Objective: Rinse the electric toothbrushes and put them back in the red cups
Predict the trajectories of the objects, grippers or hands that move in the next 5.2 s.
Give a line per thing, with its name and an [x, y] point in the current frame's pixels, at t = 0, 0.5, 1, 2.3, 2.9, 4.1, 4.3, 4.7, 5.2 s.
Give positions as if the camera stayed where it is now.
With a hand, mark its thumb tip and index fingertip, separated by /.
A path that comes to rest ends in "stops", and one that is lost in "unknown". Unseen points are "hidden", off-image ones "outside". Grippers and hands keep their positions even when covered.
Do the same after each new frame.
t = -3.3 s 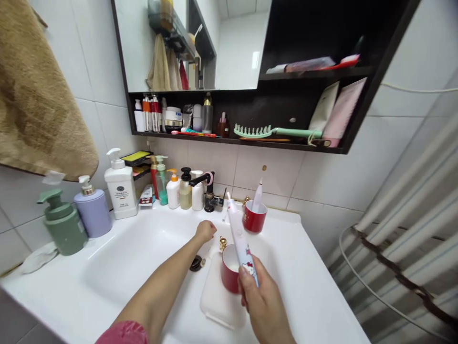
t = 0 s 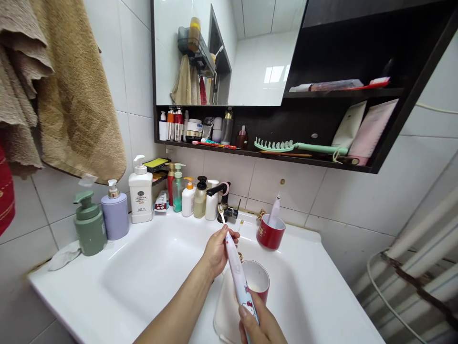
Hello Kitty electric toothbrush: [240, 281] [241, 281] [242, 284] [243, 282] [245, 286] [262, 244] [258, 252] [294, 257] [314, 229]
red cup with gold handle: [255, 285] [255, 285] [255, 285] [255, 285] [255, 285] [257, 297] [258, 300] [292, 295] [313, 259]
white toothbrush head: [222, 214] [226, 215] [231, 216] [229, 217] [229, 219] [263, 203] [269, 212] [308, 216] [326, 200]
left hand: [229, 226]/[231, 234] [231, 226]/[234, 235] [234, 226]/[239, 238] [232, 227]/[238, 236] [237, 231]/[241, 240] [243, 299]/[248, 282] [246, 302]/[252, 290] [284, 297]/[290, 285] [311, 257]/[314, 249]

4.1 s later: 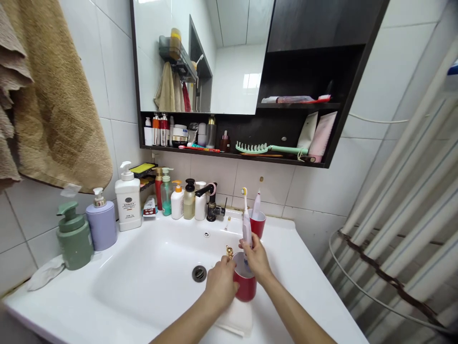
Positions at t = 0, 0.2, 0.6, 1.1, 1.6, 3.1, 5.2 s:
Hello Kitty electric toothbrush: [247, 234] [244, 242] [271, 241] [287, 217] stops
plain pink and blue electric toothbrush: [256, 208] [256, 208] [256, 208] [256, 208] [256, 208] [240, 272] [238, 274]
red cup with gold handle: [245, 280] [246, 283] [272, 272] [288, 243] [283, 234] stops
red cup with gold handle: [256, 225] [256, 225] [256, 225] [256, 225] [259, 226] [244, 271] [244, 271]
white toothbrush head: [245, 198] [248, 205] [274, 205] [290, 192] stops
white toothbrush head with yellow bristles: [260, 184] [260, 184] [260, 184] [260, 184] [260, 184] [220, 223] [235, 223]
left hand: [233, 283]/[237, 269] [237, 286]/[241, 276] [266, 275]/[270, 264] [286, 240]/[289, 233] [262, 226]/[263, 220] [225, 231]/[227, 235] [236, 226]/[237, 225]
right hand: [243, 238]/[244, 235] [240, 244]/[240, 246] [269, 243]/[265, 247] [283, 219]/[281, 219] [291, 213]/[290, 211] [236, 275]/[231, 277] [241, 288]/[238, 262]

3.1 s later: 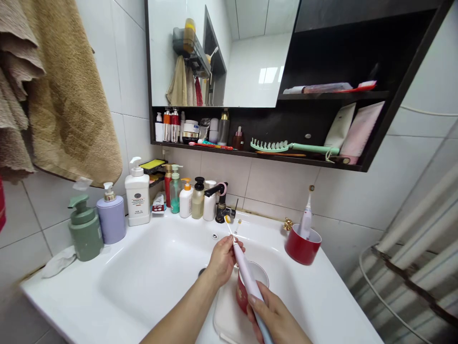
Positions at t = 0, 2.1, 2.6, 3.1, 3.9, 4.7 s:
white toothbrush head with yellow bristles: [230, 226] [245, 226] stops
left hand: [235, 237]/[237, 241] [247, 230]/[248, 230] [239, 227]/[241, 226] [233, 233]/[233, 236] [234, 237]/[231, 240] [238, 237]/[241, 246]
right hand: [247, 291]/[240, 290] [252, 305]/[248, 274] unknown

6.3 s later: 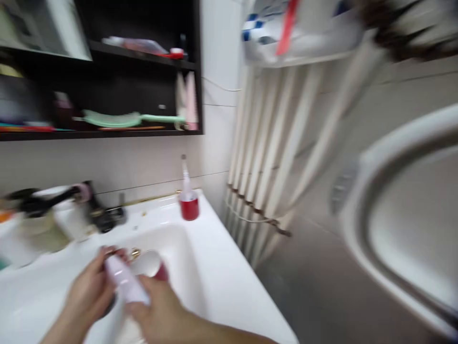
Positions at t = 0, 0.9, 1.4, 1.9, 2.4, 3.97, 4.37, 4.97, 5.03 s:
plain pink and blue electric toothbrush: [129, 285] [120, 292] [118, 302] [119, 291] [126, 286] [154, 194] [144, 194] stops
red cup with gold handle: [150, 269] [150, 269] [150, 269] [150, 269] [150, 269] [154, 213] [150, 217] stops
white toothbrush head: hidden [77, 240] [77, 240] [77, 244] [104, 210] [151, 165] [146, 166] stops
right hand: [122, 316]/[117, 302] [107, 306]/[113, 288] [103, 307]/[102, 300] [110, 308]/[114, 284] [116, 267]/[116, 274] [151, 192]/[155, 188] [132, 195]/[146, 167] [126, 185]/[116, 225] [129, 190]/[122, 227]

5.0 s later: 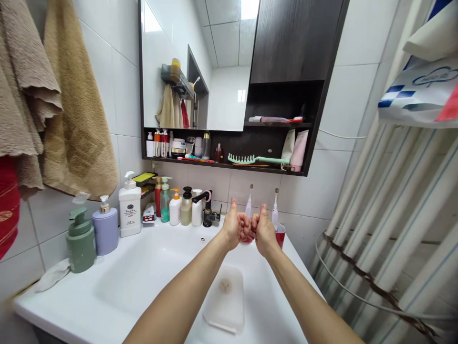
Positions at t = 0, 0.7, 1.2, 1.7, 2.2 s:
Hello Kitty electric toothbrush: [275, 219] [276, 237] [231, 260] [220, 258] [224, 270]
red cup with gold handle: [279, 236] [272, 256] [234, 283] [235, 274] [235, 274]
white toothbrush head: [276, 196] [278, 205] [228, 225] [206, 211] [215, 225]
left hand: [233, 199]/[246, 223] [232, 253]/[232, 259] [235, 247]/[235, 244] [217, 231]/[215, 229] [220, 236]/[222, 240]
right hand: [264, 207]/[254, 227] [272, 251]/[274, 254] [236, 283]/[237, 286] [239, 267]/[236, 262] [222, 276]/[220, 272]

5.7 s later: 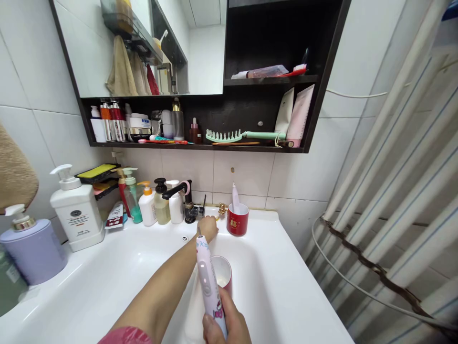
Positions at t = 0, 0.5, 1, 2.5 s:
Hello Kitty electric toothbrush: [210, 290] [208, 285] [202, 299] [205, 308]
white toothbrush head with yellow bristles: hidden [203, 223] [179, 232] [189, 227]
left hand: [218, 229]/[217, 225] [200, 234]/[204, 236] [185, 235]/[183, 239] [196, 237]/[200, 248]
right hand: [203, 313]/[204, 288] [206, 303]/[205, 291] [200, 308]/[199, 308] [205, 300]/[195, 302]

